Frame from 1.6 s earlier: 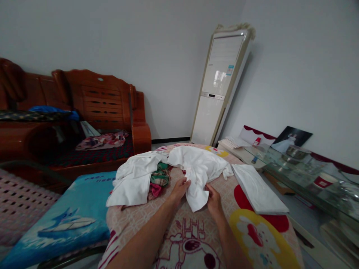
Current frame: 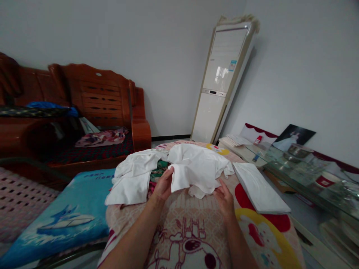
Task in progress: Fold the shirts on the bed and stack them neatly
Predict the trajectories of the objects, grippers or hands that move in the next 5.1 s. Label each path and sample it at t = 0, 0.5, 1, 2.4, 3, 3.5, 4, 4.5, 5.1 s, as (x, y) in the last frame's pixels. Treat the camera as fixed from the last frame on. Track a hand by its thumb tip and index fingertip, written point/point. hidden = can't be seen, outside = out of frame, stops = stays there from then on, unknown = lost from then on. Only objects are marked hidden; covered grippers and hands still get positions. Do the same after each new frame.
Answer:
white T-shirt: (197, 168) (198, 167) (202, 177) (209, 199) (207, 198) (207, 198) (208, 199) (208, 200) (209, 203)
right hand: (216, 191)/(220, 179) (207, 191)/(215, 177) (262, 190)/(259, 183) (187, 204)/(185, 193) (178, 219)/(176, 200) (177, 219)/(176, 201) (177, 219)/(176, 201) (178, 219)/(176, 201) (179, 217)/(178, 197)

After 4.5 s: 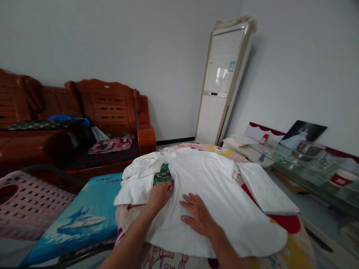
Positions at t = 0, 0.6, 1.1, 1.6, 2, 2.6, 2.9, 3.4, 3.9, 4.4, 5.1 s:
white T-shirt: (210, 200) (211, 203) (207, 202) (207, 202) (207, 202) (207, 202) (207, 202) (207, 202) (201, 195) stops
left hand: (171, 186)/(170, 189) (165, 196)/(167, 191) (167, 195)/(170, 180) (164, 202)/(169, 191) (160, 212)/(167, 202) (153, 220)/(156, 213) (194, 189)/(196, 177) (210, 194)/(213, 187) (213, 196)/(215, 186) stops
right hand: (182, 220)/(180, 202) (183, 218)/(181, 198) (171, 240)/(170, 213) unknown

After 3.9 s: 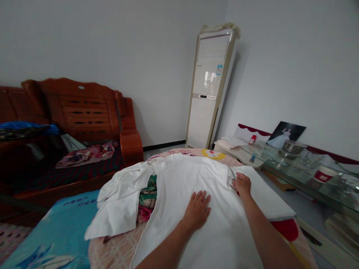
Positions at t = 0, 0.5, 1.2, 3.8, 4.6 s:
white T-shirt: (196, 208) (193, 206) (196, 205) (200, 217) (200, 218)
right hand: (237, 177)/(235, 174) (229, 172)/(227, 172) (238, 170)/(238, 163) (242, 191)/(248, 194) (261, 208)/(263, 212)

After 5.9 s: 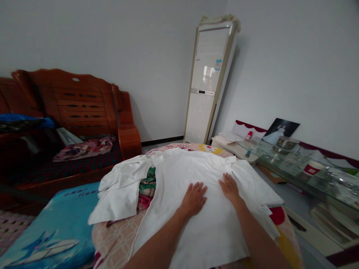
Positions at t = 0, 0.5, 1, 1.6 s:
left hand: (206, 198)/(207, 187) (203, 196)/(205, 186) (199, 197)/(201, 187) (193, 204)/(196, 194)
right hand: (218, 180)/(220, 175) (209, 189)/(212, 180) (205, 195)/(209, 186) (206, 195)/(209, 186)

